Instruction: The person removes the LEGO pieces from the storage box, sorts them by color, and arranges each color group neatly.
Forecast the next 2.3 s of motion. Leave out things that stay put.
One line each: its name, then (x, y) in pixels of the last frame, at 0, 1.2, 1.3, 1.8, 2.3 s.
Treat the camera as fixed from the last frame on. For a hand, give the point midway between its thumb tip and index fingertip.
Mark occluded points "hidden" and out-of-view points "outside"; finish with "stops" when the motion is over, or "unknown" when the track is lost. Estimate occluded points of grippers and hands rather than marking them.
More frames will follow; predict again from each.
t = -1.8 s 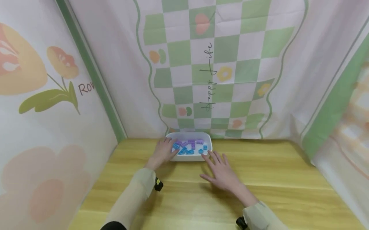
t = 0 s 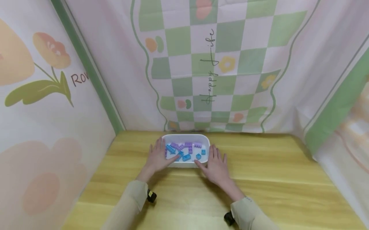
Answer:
left hand: (179, 146) (178, 155) (178, 154) (179, 151) (177, 151)

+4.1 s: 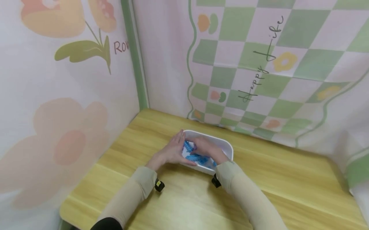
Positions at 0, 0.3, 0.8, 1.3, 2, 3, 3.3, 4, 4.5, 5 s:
long blue brick with axle pegs: (189, 147) (195, 146) (204, 148) (213, 152) (250, 163) (255, 169) stops
right hand: (194, 146) (201, 147) (209, 149) (219, 153) (257, 164) (258, 164) (250, 160) (218, 158) (211, 161) (203, 163)

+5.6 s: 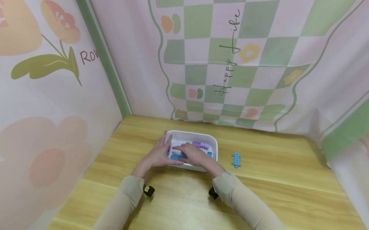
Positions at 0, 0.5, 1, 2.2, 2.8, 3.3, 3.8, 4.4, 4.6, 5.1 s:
long blue brick with axle pegs: (177, 157) (178, 157) (186, 153) (209, 144) (227, 147) (249, 160) (250, 166) stops
right hand: (183, 154) (186, 156) (185, 150) (214, 142) (233, 147) (256, 159) (257, 165) (257, 160) (252, 155) (213, 156)

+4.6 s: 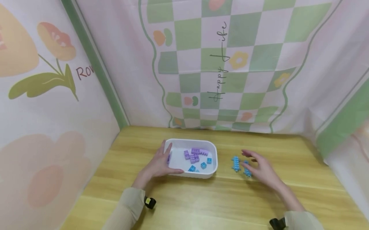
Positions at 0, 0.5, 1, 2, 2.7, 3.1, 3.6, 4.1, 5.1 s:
blue 2x4 brick: (192, 169) (192, 169) (192, 169) (188, 171) (193, 163) (193, 165) (193, 163) (193, 165) (233, 155)
right hand: (249, 157) (211, 161) (202, 170) (198, 172) (195, 163) (199, 166) (198, 164) (196, 166) (236, 156)

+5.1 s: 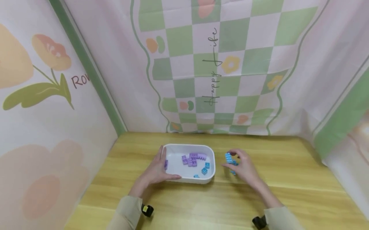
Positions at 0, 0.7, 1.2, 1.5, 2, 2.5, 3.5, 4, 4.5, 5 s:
blue 2x4 brick: (229, 158) (259, 173) stops
small blue square brick: (197, 176) (197, 176) (197, 176) (197, 176) (197, 176) (196, 174) (194, 164) (194, 165) (198, 161) (239, 160)
right hand: (233, 159) (262, 174) (261, 175) (257, 167) (211, 166) (201, 174) (198, 167) (199, 166) (202, 162) (243, 160)

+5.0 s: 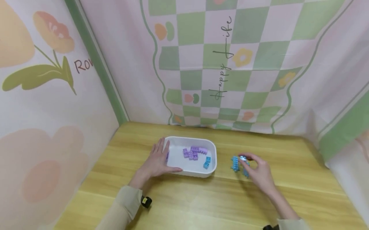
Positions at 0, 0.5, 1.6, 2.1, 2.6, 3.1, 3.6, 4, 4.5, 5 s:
small blue square brick: (243, 158) (269, 168) hidden (271, 174) stops
small blue square brick: (206, 165) (206, 165) (206, 165) (206, 165) (205, 163) (207, 163) (218, 156) (242, 158) (274, 170) (286, 170)
right hand: (247, 158) (272, 169) (248, 159) (210, 162) (210, 166) (211, 164) (223, 156) (246, 157) (278, 168) (292, 169)

